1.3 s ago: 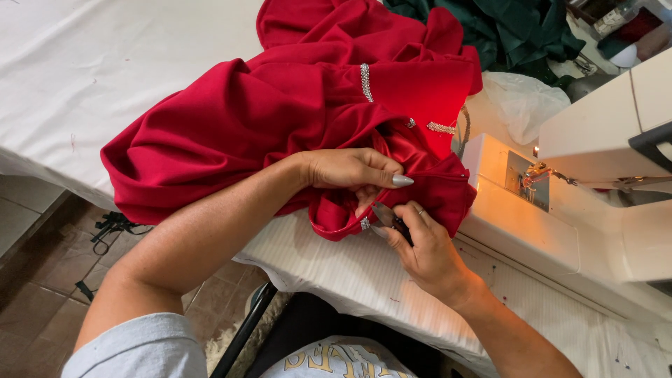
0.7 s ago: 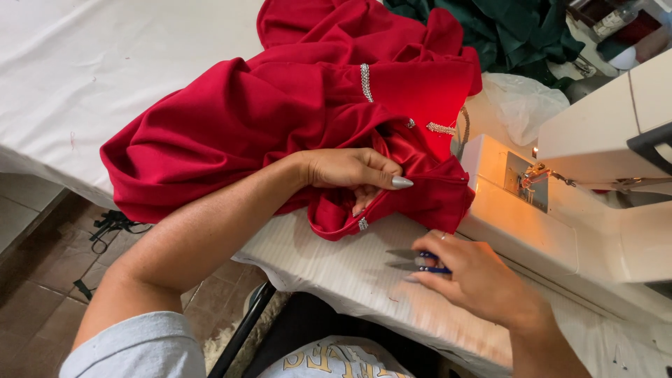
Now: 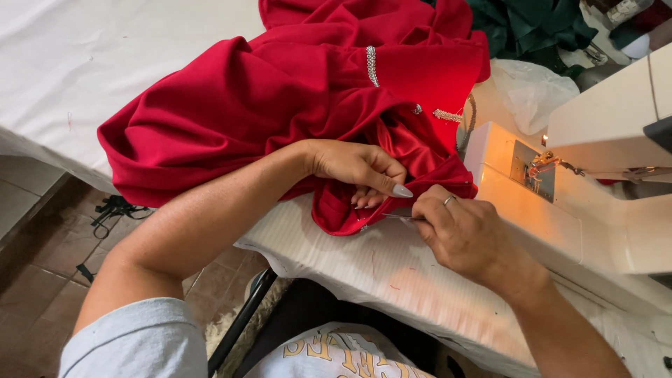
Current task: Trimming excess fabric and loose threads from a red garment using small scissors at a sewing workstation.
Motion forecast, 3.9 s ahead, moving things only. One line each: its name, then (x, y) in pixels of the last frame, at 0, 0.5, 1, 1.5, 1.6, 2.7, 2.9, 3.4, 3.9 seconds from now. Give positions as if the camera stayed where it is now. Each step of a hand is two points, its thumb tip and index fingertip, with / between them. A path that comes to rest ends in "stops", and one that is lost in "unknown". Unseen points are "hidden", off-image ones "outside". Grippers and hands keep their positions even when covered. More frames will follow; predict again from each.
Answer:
small blue-handled thread scissors: (412, 219) (400, 216) (400, 225) (394, 227) (393, 227) (396, 236) (398, 236) (404, 236) (407, 227)
left hand: (403, 194)/(386, 200) (404, 198)/(387, 204) (372, 228)/(363, 213) (374, 237)/(369, 227) (370, 234)/(366, 226) (373, 235)/(366, 231) (378, 237)/(367, 232) (384, 232)/(370, 230) (388, 224)/(377, 228)
right hand: (413, 223)/(419, 213) (415, 211)/(419, 209) (416, 212)/(426, 220) (413, 217)/(420, 221) (414, 216)/(420, 221) (421, 224)/(427, 229) (416, 229)/(420, 231) (429, 227)/(432, 231) (423, 218)/(435, 223)

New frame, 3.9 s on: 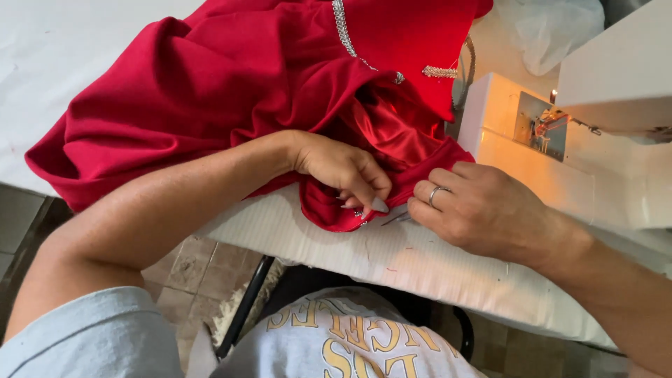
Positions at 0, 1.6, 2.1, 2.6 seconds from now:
red dress with rhinestone trim: (281, 84) (277, 99) (344, 144) (324, 141)
small blue-handled thread scissors: (399, 214) (429, 205) (412, 316) (399, 270)
left hand: (380, 210)/(368, 215) (158, 105)/(160, 90) unknown
right hand: (415, 205)/(430, 206) (430, 214)/(443, 200) (372, 321)/(404, 335) (372, 287)/(374, 273)

